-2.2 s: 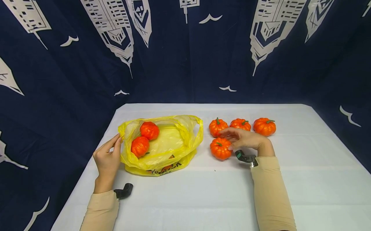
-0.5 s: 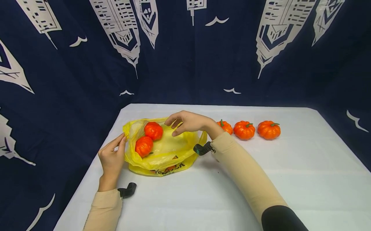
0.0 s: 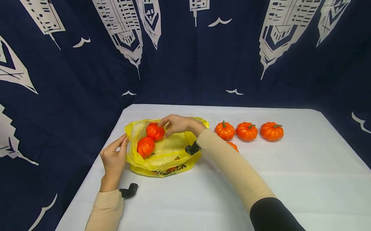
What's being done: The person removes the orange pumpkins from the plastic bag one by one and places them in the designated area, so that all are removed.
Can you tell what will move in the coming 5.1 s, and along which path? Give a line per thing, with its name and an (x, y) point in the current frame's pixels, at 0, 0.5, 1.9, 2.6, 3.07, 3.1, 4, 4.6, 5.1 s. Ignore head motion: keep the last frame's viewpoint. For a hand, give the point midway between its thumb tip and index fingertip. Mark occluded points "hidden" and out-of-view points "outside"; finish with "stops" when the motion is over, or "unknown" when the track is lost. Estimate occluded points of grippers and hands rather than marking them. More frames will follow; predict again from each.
small orange pumpkin: (155, 132) (155, 132) (159, 135) (162, 137) (165, 141) (165, 141) (168, 144) (166, 145) (171, 148)
right hand: (165, 132) (162, 129) (160, 133) (164, 135) (167, 139) (167, 139) (170, 139) (170, 140) (175, 144)

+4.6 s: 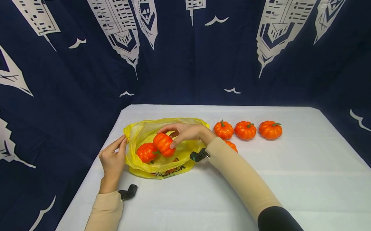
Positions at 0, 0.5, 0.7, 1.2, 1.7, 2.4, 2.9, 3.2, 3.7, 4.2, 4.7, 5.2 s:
small orange pumpkin: (164, 145) (168, 149) (172, 151) (182, 151) (196, 150) (217, 145) (231, 140) (236, 140) (246, 138) (250, 140) (252, 143) (252, 147)
right hand: (168, 141) (173, 144) (177, 146) (188, 148) (203, 146) (225, 142) (238, 138) (243, 137) (253, 136) (257, 138) (260, 142) (261, 145)

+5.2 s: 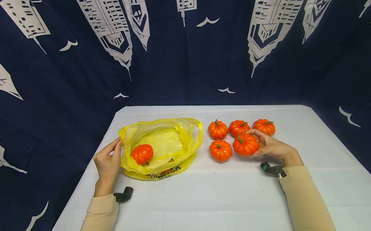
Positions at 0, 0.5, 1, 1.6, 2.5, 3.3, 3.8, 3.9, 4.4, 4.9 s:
right hand: (254, 144) (254, 145) (253, 147) (255, 147) (255, 148) (256, 148) (258, 144) (259, 142) (252, 131) (235, 129)

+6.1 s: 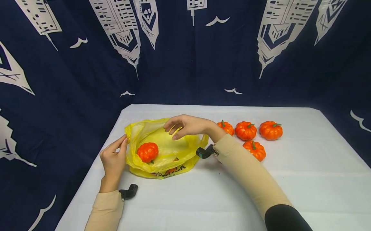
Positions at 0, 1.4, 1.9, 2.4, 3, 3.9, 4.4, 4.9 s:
small orange pumpkin: (148, 152) (147, 152) (147, 152) (148, 152) (148, 146) (154, 138) (160, 141) (171, 144)
right hand: (172, 134) (153, 149) (153, 150) (155, 150) (155, 143) (162, 135) (168, 137) (180, 140)

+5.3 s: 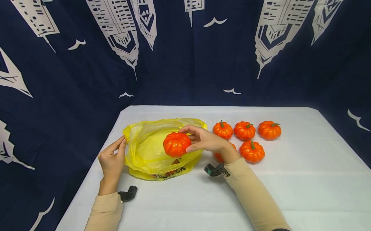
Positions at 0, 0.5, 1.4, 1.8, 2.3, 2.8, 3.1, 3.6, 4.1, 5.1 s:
small orange pumpkin: (177, 144) (187, 140) (210, 130) (219, 128) (228, 126) (236, 125) (241, 124) (251, 124) (256, 125) (271, 129)
right hand: (186, 141) (196, 137) (219, 127) (227, 124) (235, 121) (244, 121) (249, 120) (256, 119) (262, 119) (274, 125)

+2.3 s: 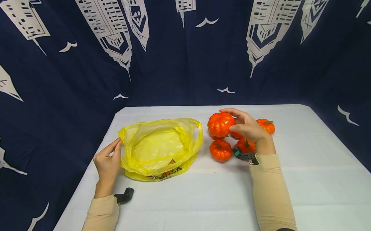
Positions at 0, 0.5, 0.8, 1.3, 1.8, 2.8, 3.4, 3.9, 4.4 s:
small orange pumpkin: (221, 125) (229, 123) (235, 123) (244, 122) (249, 123) (264, 126) (270, 133) (273, 137) (274, 141)
right hand: (229, 120) (237, 120) (242, 118) (249, 117) (255, 117) (267, 123) (272, 129) (276, 133) (277, 139)

